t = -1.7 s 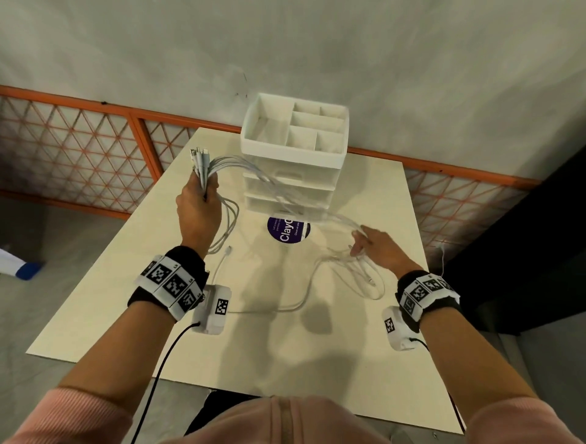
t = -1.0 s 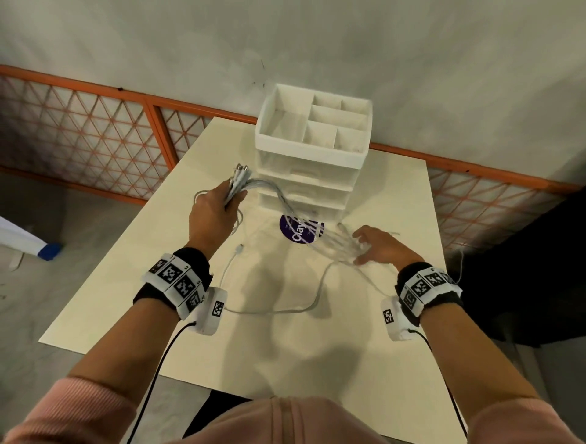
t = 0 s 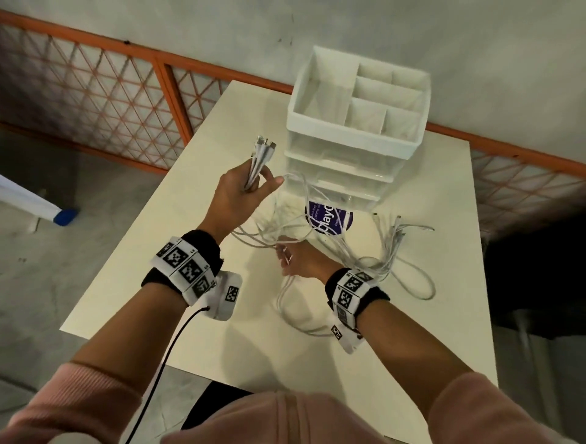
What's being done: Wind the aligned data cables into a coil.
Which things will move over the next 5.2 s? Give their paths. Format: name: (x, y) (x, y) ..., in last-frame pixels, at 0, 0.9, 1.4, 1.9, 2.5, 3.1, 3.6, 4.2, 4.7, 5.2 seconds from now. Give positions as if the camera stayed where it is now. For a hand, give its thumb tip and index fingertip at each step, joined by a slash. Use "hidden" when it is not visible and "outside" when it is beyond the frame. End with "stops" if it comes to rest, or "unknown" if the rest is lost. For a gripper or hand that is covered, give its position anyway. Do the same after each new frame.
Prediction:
bundle of white data cables: (307, 224) (352, 256) (362, 257) (370, 266) (360, 250) (376, 242) (363, 180) (386, 203) (373, 198) (376, 186)
left hand: (281, 177)/(267, 184) (344, 204)/(345, 217) (375, 219)/(383, 211) (387, 229)/(388, 253) (361, 145)/(365, 185) (373, 268)/(366, 273) (371, 176)/(343, 213) (386, 200)/(355, 230) (358, 173)/(329, 211) (345, 151)/(325, 191)
right hand: (284, 273)/(279, 260) (356, 233)/(358, 214) (376, 226)/(376, 207) (386, 208)/(394, 199) (341, 268)/(349, 267) (368, 248)/(384, 261) (385, 240)/(376, 251) (362, 219)/(369, 189) (355, 240)/(383, 260) (364, 245)/(356, 214)

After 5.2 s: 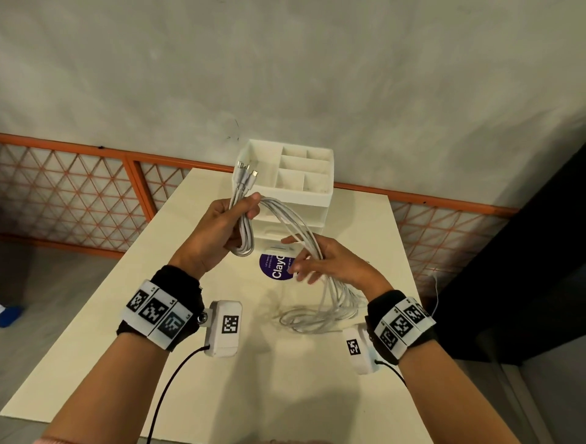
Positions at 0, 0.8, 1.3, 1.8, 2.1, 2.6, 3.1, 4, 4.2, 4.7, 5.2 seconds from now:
bundle of white data cables: (288, 218) (277, 231) (303, 254) (303, 230) (276, 195) (290, 280) (294, 313) (317, 237) (309, 229) (300, 253) (268, 256)
left hand: (259, 194)/(247, 220) (233, 205)/(233, 225) (304, 273)/(304, 270) (294, 230)/(296, 237) (241, 172)/(242, 187) (263, 257)/(255, 241) (257, 209)/(260, 227) (278, 218)/(274, 247) (304, 239)/(304, 253) (301, 228)/(303, 252) (244, 198)/(255, 225)
right hand: (293, 266)/(284, 244) (324, 271)/(336, 283) (317, 220)/(313, 263) (311, 224)/(320, 256) (321, 289)/(337, 301) (360, 319)/(361, 294) (269, 263)/(276, 285) (322, 239)/(323, 265) (319, 234)/(316, 254) (310, 233)/(288, 257) (311, 289)/(306, 305)

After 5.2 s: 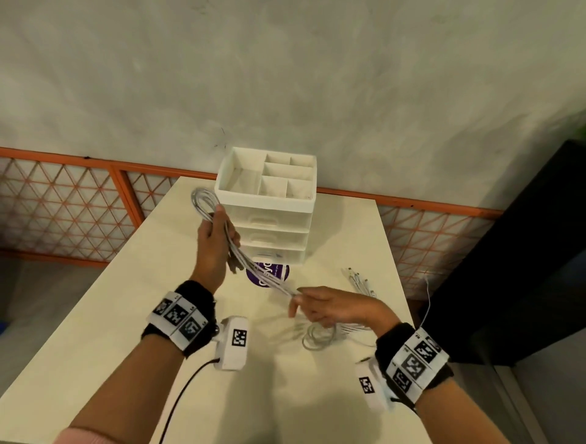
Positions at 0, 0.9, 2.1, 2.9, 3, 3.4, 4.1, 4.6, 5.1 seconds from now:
bundle of white data cables: (247, 264) (289, 260) (285, 238) (280, 254) (282, 254) (269, 242) (261, 240) (262, 247) (289, 258)
left hand: (223, 206)/(234, 233) (301, 235)/(304, 258) (289, 237)/(278, 264) (298, 233)/(297, 262) (298, 233)/(299, 263) (274, 213)/(284, 234) (265, 209)/(270, 224) (276, 213)/(269, 231) (314, 234)/(320, 260)
right hand: (291, 297)/(287, 313) (293, 248)/(298, 241) (334, 227)/(316, 238) (297, 248)/(283, 241) (294, 252)/(283, 238) (282, 284)/(277, 281) (273, 294)/(261, 264) (303, 273)/(300, 265) (294, 274)/(306, 228)

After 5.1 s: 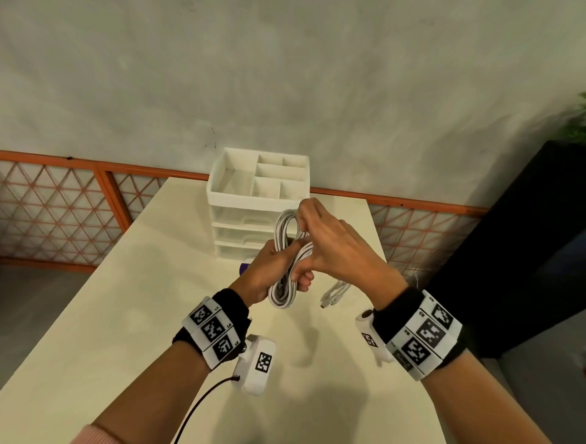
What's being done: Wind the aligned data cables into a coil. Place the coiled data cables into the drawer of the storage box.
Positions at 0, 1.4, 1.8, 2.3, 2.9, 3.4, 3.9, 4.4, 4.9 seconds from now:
bundle of white data cables: (286, 261) (284, 274) (286, 274) (286, 274) (294, 265) (293, 283) (280, 291) (280, 293) (297, 281)
left hand: (309, 236)/(316, 262) (294, 261)/(294, 286) (301, 248)/(304, 274) (300, 253)/(312, 262) (311, 251)/(314, 262) (297, 258)/(302, 240) (284, 250)/(274, 262) (280, 257)/(273, 262) (254, 233)/(263, 240)
right hand: (291, 277)/(303, 231) (318, 219)/(328, 237) (306, 248)/(292, 239) (298, 263)/(291, 253) (281, 268)/(280, 260) (283, 312)/(289, 313) (287, 317)/(295, 312) (282, 304)/(285, 292) (294, 296)/(296, 296)

